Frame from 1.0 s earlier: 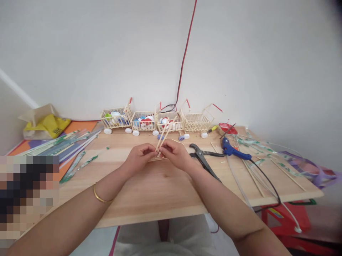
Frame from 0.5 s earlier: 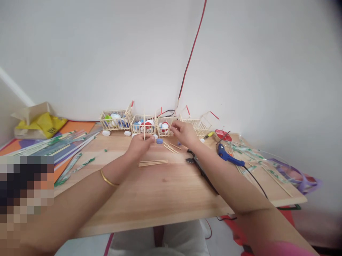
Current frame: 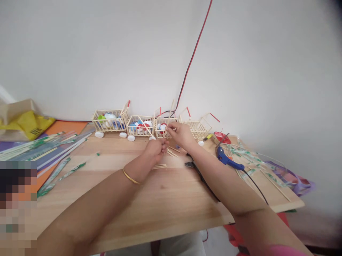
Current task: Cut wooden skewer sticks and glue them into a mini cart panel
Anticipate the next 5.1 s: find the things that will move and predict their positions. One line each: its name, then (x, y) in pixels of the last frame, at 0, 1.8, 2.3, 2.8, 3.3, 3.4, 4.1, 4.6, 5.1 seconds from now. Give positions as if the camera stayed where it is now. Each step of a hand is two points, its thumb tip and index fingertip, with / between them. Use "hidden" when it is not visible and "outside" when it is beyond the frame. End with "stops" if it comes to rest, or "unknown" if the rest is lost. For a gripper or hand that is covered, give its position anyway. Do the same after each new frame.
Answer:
black cutting pliers: (196, 169) (196, 169) (196, 169) (196, 169) (196, 169) (196, 169) (196, 169) (207, 159) (177, 166)
wooden skewer stick: (170, 121) (181, 132) (180, 144) (185, 142) (178, 139) (171, 135) (160, 129) (163, 129) (177, 141)
wooden skewer stick: (149, 131) (154, 125) (155, 151) stops
left hand: (168, 142)/(166, 141) (160, 142)/(159, 139) (153, 149)/(154, 145) (170, 158)/(171, 161) (166, 155)/(166, 158) (163, 153)/(162, 156) (156, 149)/(153, 150) (157, 149)/(155, 152) (166, 155)/(166, 160)
right hand: (168, 129)/(167, 132) (178, 138)/(179, 140) (169, 156)/(168, 154) (169, 159)/(168, 158) (166, 159)/(162, 152) (166, 159)/(162, 150) (207, 190)/(209, 159) (209, 175)/(202, 158) (184, 183)/(176, 162)

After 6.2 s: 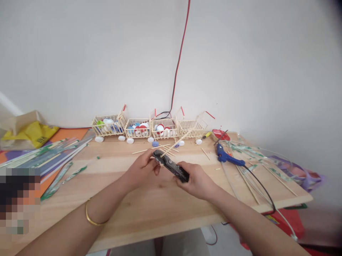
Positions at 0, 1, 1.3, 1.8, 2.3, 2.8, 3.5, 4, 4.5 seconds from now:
black cutting pliers: (172, 166) (170, 178) (171, 178) (170, 179) (184, 172) (193, 173) (198, 160) stops
wooden skewer stick: (177, 143) (164, 159) (164, 158) (164, 158) (153, 144) (159, 144) (165, 144) (159, 150) (159, 150)
short wooden stick piece: hidden hidden hidden hidden (151, 175) (143, 154) (135, 130) (143, 131) (143, 130)
left hand: (161, 159)/(164, 156) (161, 180)/(173, 162) (161, 180)/(173, 163) (161, 182)/(173, 164) (159, 172)/(167, 159) (153, 164)/(162, 164) (138, 130)/(138, 131) (141, 132)/(144, 133) (144, 132)/(143, 130)
right hand: (178, 178)/(176, 175) (174, 191)/(179, 191) (173, 191)/(181, 192) (173, 192)/(180, 193) (189, 189)/(186, 169) (182, 162)/(181, 146) (164, 151)/(164, 156) (162, 155)/(165, 161) (162, 155)/(165, 161)

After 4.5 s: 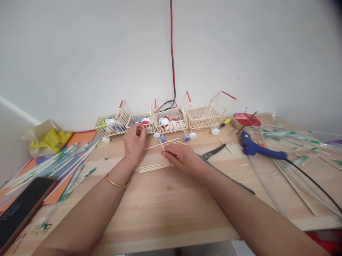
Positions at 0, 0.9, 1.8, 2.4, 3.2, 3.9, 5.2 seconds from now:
wooden skewer stick: (162, 147) (162, 147) (166, 180) (170, 185) stops
short wooden stick piece: (144, 127) (147, 126) (147, 151) (150, 162) (160, 134) (169, 125) (168, 133)
left hand: (145, 129)/(144, 126) (146, 129)/(146, 126) (148, 149)/(145, 144) (154, 159)/(155, 155) (163, 132)/(160, 132) (169, 127)/(168, 126) (170, 129)/(166, 127)
right hand: (165, 154)/(169, 160) (164, 154)/(168, 160) (170, 185)/(172, 181) (195, 167)/(192, 149) (182, 141)/(182, 146) (185, 147)/(186, 149) (187, 141)/(186, 145)

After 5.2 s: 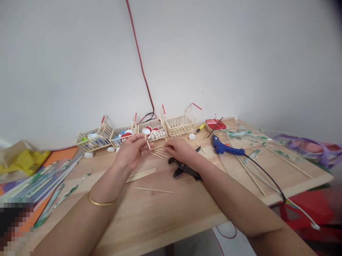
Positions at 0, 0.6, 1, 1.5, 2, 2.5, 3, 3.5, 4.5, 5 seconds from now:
black cutting pliers: (185, 169) (188, 172) (153, 157) (143, 170) (144, 172) (145, 171) (144, 172) (142, 174) (145, 168) (141, 172)
short wooden stick piece: (148, 143) (133, 171) (130, 171) (130, 171) (135, 170) (134, 170) (133, 172) (133, 172) (132, 174) (133, 172)
left hand: (149, 139)/(146, 137) (134, 172)/(135, 169) (130, 170)/(134, 172) (134, 169)/(139, 168) (134, 172)/(139, 172) (135, 171)/(139, 172) (134, 171)/(140, 172) (135, 174)/(141, 170) (131, 172)/(136, 177) (132, 170)/(137, 173)
right hand: (166, 148)/(167, 151) (197, 184)/(185, 158) (164, 172)/(159, 156) (157, 181)/(150, 166) (157, 183)/(157, 174) (156, 181)/(161, 176) (156, 183)/(159, 175) (157, 184)/(160, 177) (159, 176)/(164, 175) (159, 180)/(161, 174)

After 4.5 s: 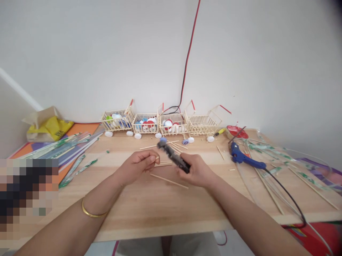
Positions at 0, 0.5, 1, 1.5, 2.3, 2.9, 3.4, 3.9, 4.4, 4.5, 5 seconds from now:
black cutting pliers: (174, 156) (170, 159) (169, 161) (168, 161) (186, 148) (195, 162) (201, 170) stops
wooden skewer stick: (169, 181) (169, 181) (169, 181) (169, 181) (169, 181) (171, 180) (158, 149) (159, 153) stops
short wooden stick piece: (156, 160) (157, 158) (156, 158) (156, 158) (157, 154) (156, 160) (156, 165) (163, 167) stops
left hand: (156, 158)/(158, 164) (157, 156)/(159, 160) (158, 157)/(160, 160) (158, 157)/(161, 158) (157, 157)/(162, 159) (160, 175)/(161, 179) (160, 157)/(162, 154) (164, 160)/(164, 159) (166, 163)/(164, 165) stops
right hand: (179, 169)/(183, 169) (178, 172)/(180, 167) (177, 173)/(180, 168) (176, 172)/(179, 167) (188, 163)/(191, 155) (201, 183)/(194, 156) (195, 176)/(189, 148) (166, 175)/(169, 170) (164, 174)/(170, 172) (164, 174)/(170, 172) (169, 178)/(171, 170)

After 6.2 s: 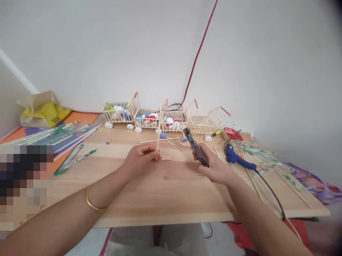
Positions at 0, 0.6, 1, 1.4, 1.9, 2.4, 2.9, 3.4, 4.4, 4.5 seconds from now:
black cutting pliers: (197, 149) (171, 156) (171, 156) (171, 157) (172, 158) (172, 157) (176, 160) (177, 165) (176, 168) (176, 168)
wooden skewer stick: (159, 142) (163, 143) (163, 143) (164, 144) (165, 147) (167, 144) (171, 146) (169, 149) (168, 153) (168, 153)
short wooden stick piece: (157, 154) (151, 156) (150, 156) (149, 155) (149, 156) (150, 157) hidden hidden hidden hidden
left hand: (160, 153)/(159, 156) (156, 153)/(162, 153) (155, 154)/(161, 155) (156, 154)/(161, 153) (156, 154)/(161, 155) (158, 154)/(160, 154) (162, 163)/(162, 146) (161, 171)/(173, 152) (164, 178)/(174, 156) (163, 178)/(174, 156)
right hand: (201, 167)/(191, 152) (181, 171)/(174, 156) (181, 169)/(176, 158) (180, 170)/(177, 161) (180, 170)/(177, 161) (180, 170)/(178, 163) (182, 171)/(179, 165) (181, 174)/(180, 168) (179, 178)/(183, 174) (178, 178)/(183, 174)

